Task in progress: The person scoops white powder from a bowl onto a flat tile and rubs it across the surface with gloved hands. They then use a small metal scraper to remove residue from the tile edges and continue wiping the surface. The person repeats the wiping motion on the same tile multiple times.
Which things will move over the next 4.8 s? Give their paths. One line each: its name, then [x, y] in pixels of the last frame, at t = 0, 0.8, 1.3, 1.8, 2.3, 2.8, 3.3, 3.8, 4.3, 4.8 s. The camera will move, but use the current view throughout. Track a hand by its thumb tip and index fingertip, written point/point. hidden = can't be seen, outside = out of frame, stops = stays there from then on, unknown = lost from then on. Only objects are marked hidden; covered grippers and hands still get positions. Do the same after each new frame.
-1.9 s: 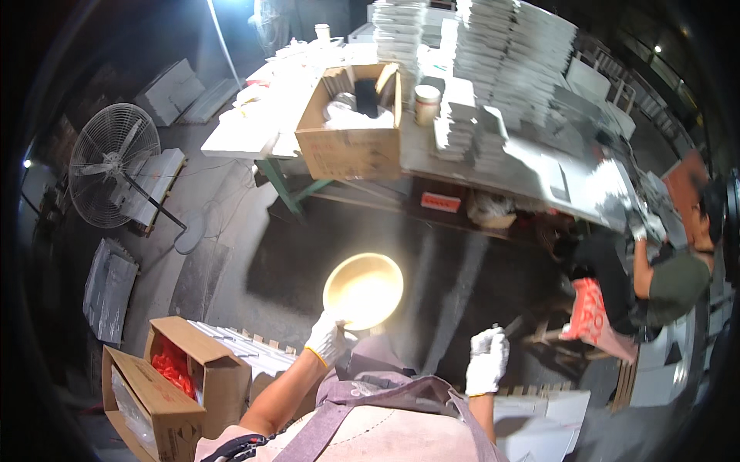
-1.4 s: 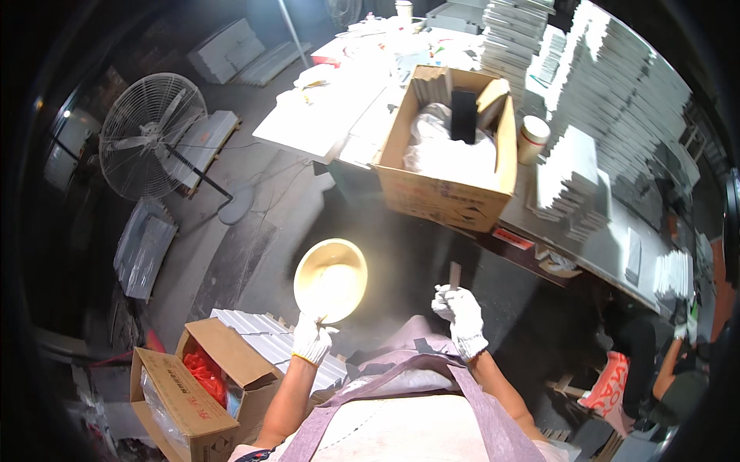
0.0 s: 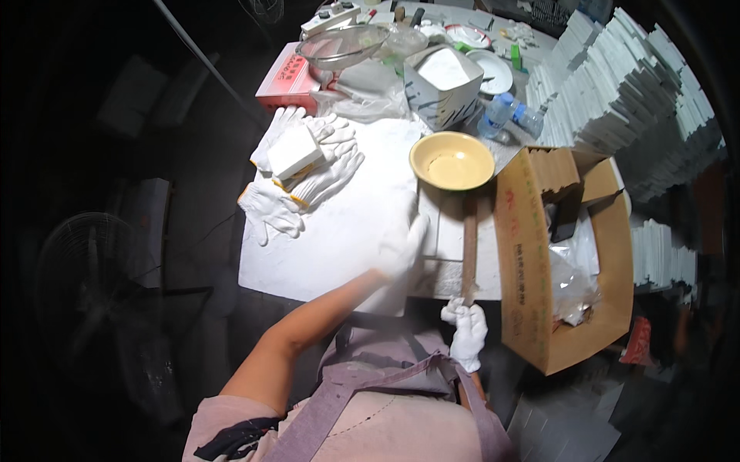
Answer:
small metal scraper: [468, 297] [412, 248] [466, 229] [473, 169] [405, 123] [302, 128] hidden hidden hidden hidden
left hand: [424, 224]/[419, 206] [340, 269]/[340, 244] [382, 203]/[386, 184] [428, 199]/[427, 194] [377, 193]/[379, 191] [289, 159]/[283, 144] [322, 147]/[317, 132] [436, 104]/[450, 74] [432, 93]/[423, 89] [442, 94]/[434, 92]
right hand: [462, 309]/[456, 306] [433, 274]/[428, 272] [458, 261]/[452, 256] [453, 222]/[460, 206] [407, 177]/[409, 160] [316, 146]/[314, 143] [398, 201]/[397, 192] [414, 255]/[409, 244] [420, 265]/[410, 254] [414, 199]/[411, 184]

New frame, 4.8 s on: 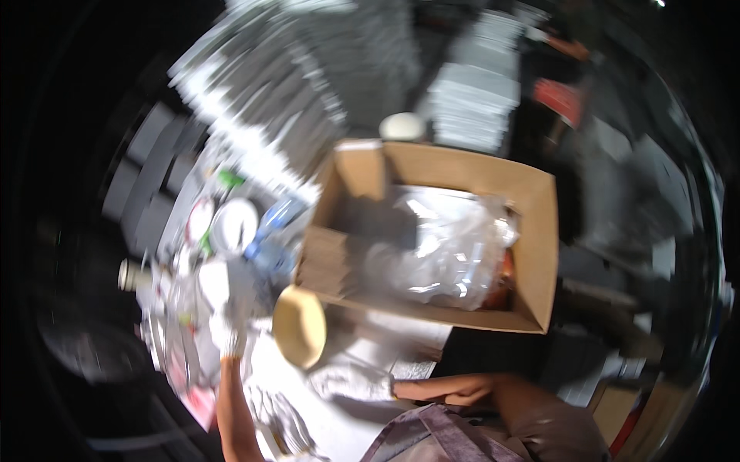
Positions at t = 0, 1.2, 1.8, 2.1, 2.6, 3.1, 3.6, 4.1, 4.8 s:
square metal tin of white powder: [235, 291] [220, 288] [266, 376] [361, 408] [404, 389] [405, 393] [395, 393] stops
left hand: [239, 303]/[236, 306] [208, 282]/[209, 302] [258, 409]/[256, 421] [382, 439]/[362, 433] [434, 421]/[409, 409] [433, 413]/[411, 401] [424, 414]/[405, 403] [420, 420]/[402, 409] [414, 434]/[398, 426]
right hand: [323, 387]/[309, 381] [241, 285]/[229, 295] [302, 347]/[283, 353] [390, 383]/[367, 382] [418, 361]/[402, 359] [421, 359]/[400, 358] [414, 355]/[400, 357] [404, 355]/[391, 355] [413, 342]/[403, 342]

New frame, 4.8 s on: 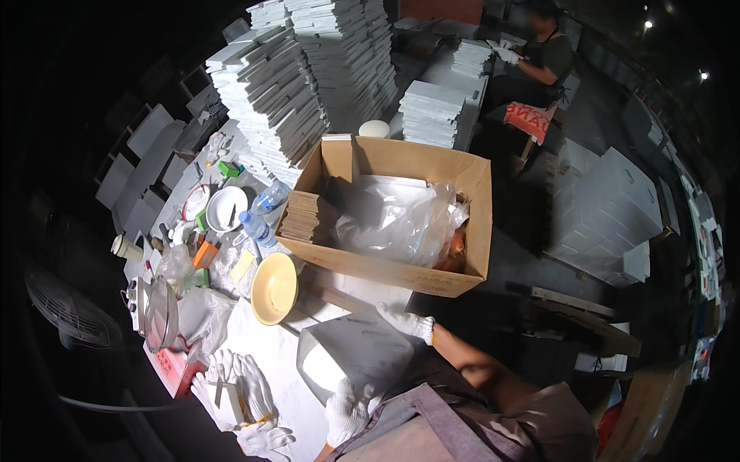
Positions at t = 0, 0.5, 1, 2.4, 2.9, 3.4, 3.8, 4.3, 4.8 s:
square metal tin of white powder: [353, 358] [354, 358] [350, 358] [361, 358] [344, 371] [346, 372] [347, 370] [345, 373] [331, 382]
left hand: [370, 388]/[355, 379] [367, 390]/[353, 386] [362, 395]/[348, 399] [382, 383]/[374, 381] [350, 400]/[347, 395] [355, 409]/[346, 396] [359, 419]/[344, 404] [356, 419]/[347, 404] [352, 411]/[351, 403]
right hand: [376, 313]/[368, 317] [372, 334]/[359, 339] [381, 347]/[365, 353] [357, 311]/[346, 331] [338, 311]/[332, 325] [343, 312]/[336, 319] [347, 308]/[338, 316] [341, 310]/[333, 323] [333, 356]/[328, 370]

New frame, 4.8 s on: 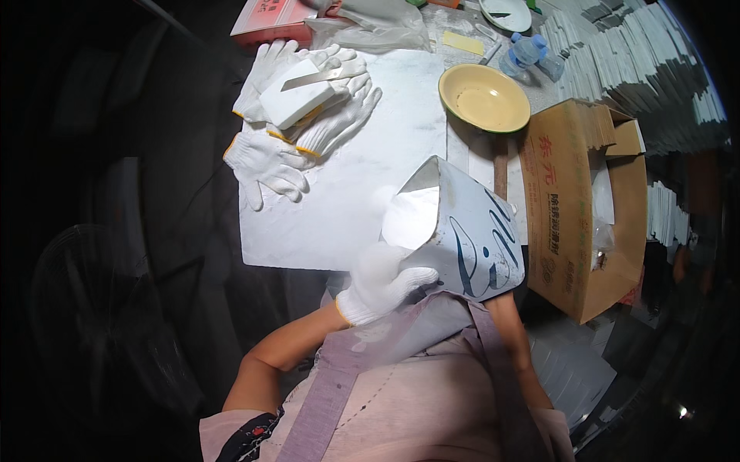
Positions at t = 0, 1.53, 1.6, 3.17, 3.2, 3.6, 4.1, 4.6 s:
square metal tin of white powder: [451, 229] [449, 226] [450, 226] [485, 201] [482, 198] [506, 75] [471, 5] [449, 18]
left hand: [431, 275]/[427, 261] [431, 249]/[427, 250] [433, 252]/[429, 248] [472, 264]/[473, 239] [471, 255]/[477, 230] [505, 77]/[494, 66] [477, 8]/outside [447, 30]/[440, 28]
right hand: [491, 220]/[463, 217] [477, 173]/[443, 171] [477, 175]/[444, 173] [537, 226]/[501, 210] [538, 226]/[497, 209] [532, 136]/[487, 116] [435, 33]/[416, 20] [436, 43]/[425, 31]

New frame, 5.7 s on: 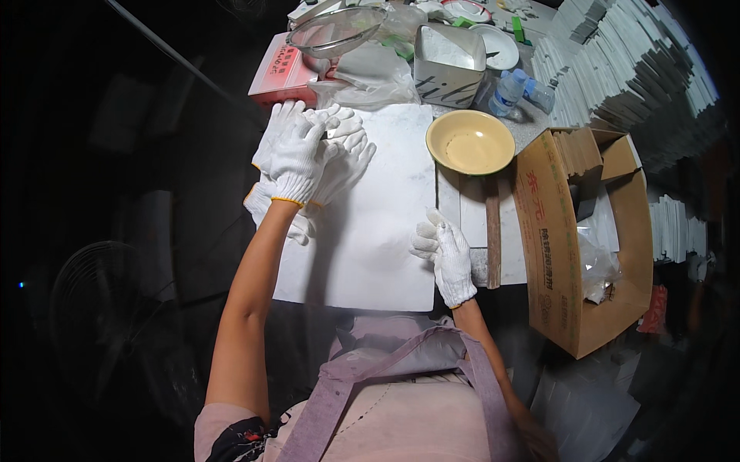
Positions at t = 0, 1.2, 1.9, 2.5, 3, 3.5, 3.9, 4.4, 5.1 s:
small metal scraper: hidden [476, 276] hidden hidden hidden [490, 274] [423, 257] [423, 240] [392, 257]
left hand: [329, 148]/[323, 125] [381, 215]/[384, 207] [386, 124]/[392, 114] [380, 153]/[384, 145] [371, 157]/[374, 149] [391, 177]/[390, 176] [350, 188]/[356, 167] [324, 159]/[312, 121] [327, 157]/[313, 122]
right hand: [443, 225]/[432, 214] [476, 278]/[456, 281] [499, 302]/[489, 299] [498, 296]/[494, 303] [500, 292]/[488, 294] [478, 289]/[471, 291] [420, 279]/[427, 266] [423, 257]/[432, 251] [394, 274]/[402, 264]

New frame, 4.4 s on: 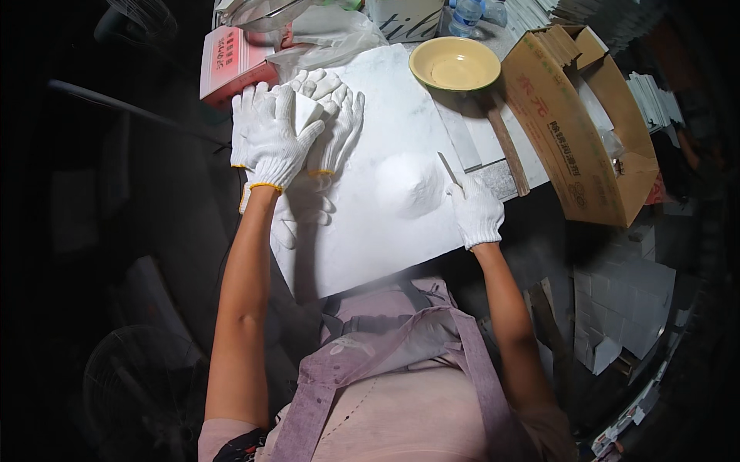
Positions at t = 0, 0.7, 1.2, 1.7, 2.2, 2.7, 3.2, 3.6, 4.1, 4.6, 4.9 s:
small metal scraper: [449, 171] [424, 200] [403, 196] [412, 191] [412, 124] [353, 76] [345, 74] [338, 72] stops
small white block: [306, 113] [306, 113] [306, 113] [306, 113] [306, 113] [306, 113] [306, 113] [293, 108] [346, 115] [406, 128] hidden
left hand: [316, 124]/[288, 89] [318, 121]/[291, 89] [317, 119]/[290, 89] [312, 124]/[283, 85] [314, 127]/[285, 85] [318, 127]/[288, 87] [312, 133]/[289, 95] [313, 123]/[292, 87] [341, 128]/[336, 91] [392, 147]/[407, 104] [420, 158]/[429, 126]
right hand: [451, 189]/[455, 182] [432, 217]/[434, 204] [421, 215]/[412, 198] [435, 205]/[428, 189] [428, 142]/[422, 121] [365, 85]/[363, 73] [305, 93]/[290, 66] [331, 109]/[318, 105] [462, 153]/[458, 133] [456, 94]/[452, 74] [434, 122]/[430, 99]

